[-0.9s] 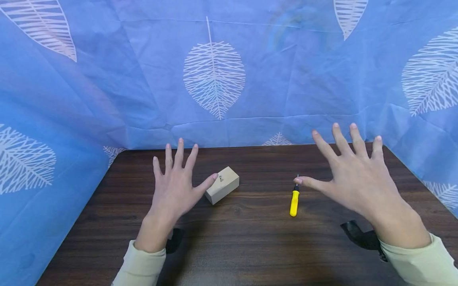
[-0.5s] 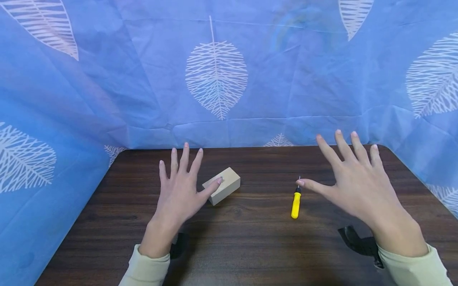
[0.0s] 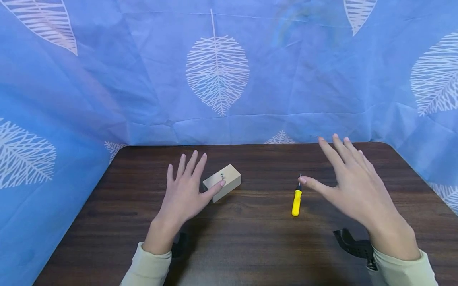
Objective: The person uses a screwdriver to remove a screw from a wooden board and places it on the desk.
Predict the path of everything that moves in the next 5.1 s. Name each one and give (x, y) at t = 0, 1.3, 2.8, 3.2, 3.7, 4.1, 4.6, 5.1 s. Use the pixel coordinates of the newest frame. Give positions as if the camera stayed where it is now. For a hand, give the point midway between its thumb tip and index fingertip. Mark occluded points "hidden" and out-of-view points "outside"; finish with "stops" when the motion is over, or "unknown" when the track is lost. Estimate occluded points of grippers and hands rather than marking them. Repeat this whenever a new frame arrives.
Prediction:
yellow-handled screwdriver: (298, 195) (298, 195) (294, 195) (291, 195) (279, 185) (263, 163) (244, 143) (225, 147)
left hand: (219, 168) (220, 188) stops
right hand: (315, 159) (319, 180) (299, 196) (298, 195) (284, 186) (269, 164) (250, 146) (232, 149)

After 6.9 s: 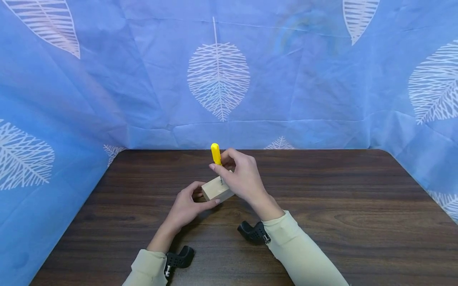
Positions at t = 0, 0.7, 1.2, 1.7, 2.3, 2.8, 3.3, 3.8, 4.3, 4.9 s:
right hand: (219, 166) (217, 167) (219, 167) (218, 165) (219, 162) (219, 162) (219, 162) (218, 152) (216, 153) (222, 153)

